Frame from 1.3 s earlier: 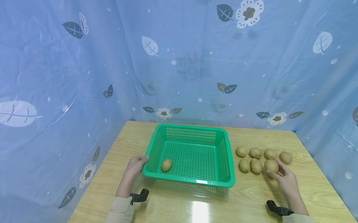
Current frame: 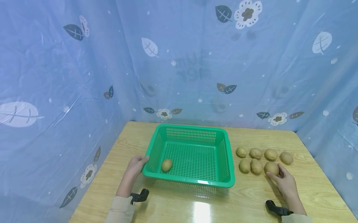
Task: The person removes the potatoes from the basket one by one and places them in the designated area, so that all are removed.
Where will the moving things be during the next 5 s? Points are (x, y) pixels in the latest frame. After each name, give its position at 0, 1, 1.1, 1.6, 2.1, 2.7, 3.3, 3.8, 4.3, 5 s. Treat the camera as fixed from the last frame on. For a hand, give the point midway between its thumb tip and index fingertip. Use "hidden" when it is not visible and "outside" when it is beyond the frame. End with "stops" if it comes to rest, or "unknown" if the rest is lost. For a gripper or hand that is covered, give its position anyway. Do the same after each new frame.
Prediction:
right hand: (276, 167) (281, 163) (279, 160) (255, 153) (226, 146) (199, 133) (175, 140) (167, 156) (165, 162) (165, 166)

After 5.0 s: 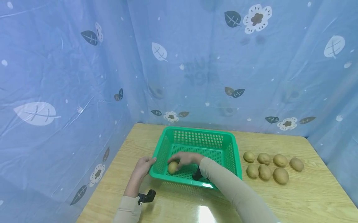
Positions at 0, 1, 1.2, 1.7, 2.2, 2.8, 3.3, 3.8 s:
small oval potato: (173, 167) (174, 164) (177, 163) (189, 153) (202, 140) (234, 131) (268, 146) (294, 165)
right hand: (171, 167) (173, 165) (176, 163) (188, 154) (202, 141) (236, 131) (271, 144) (297, 164)

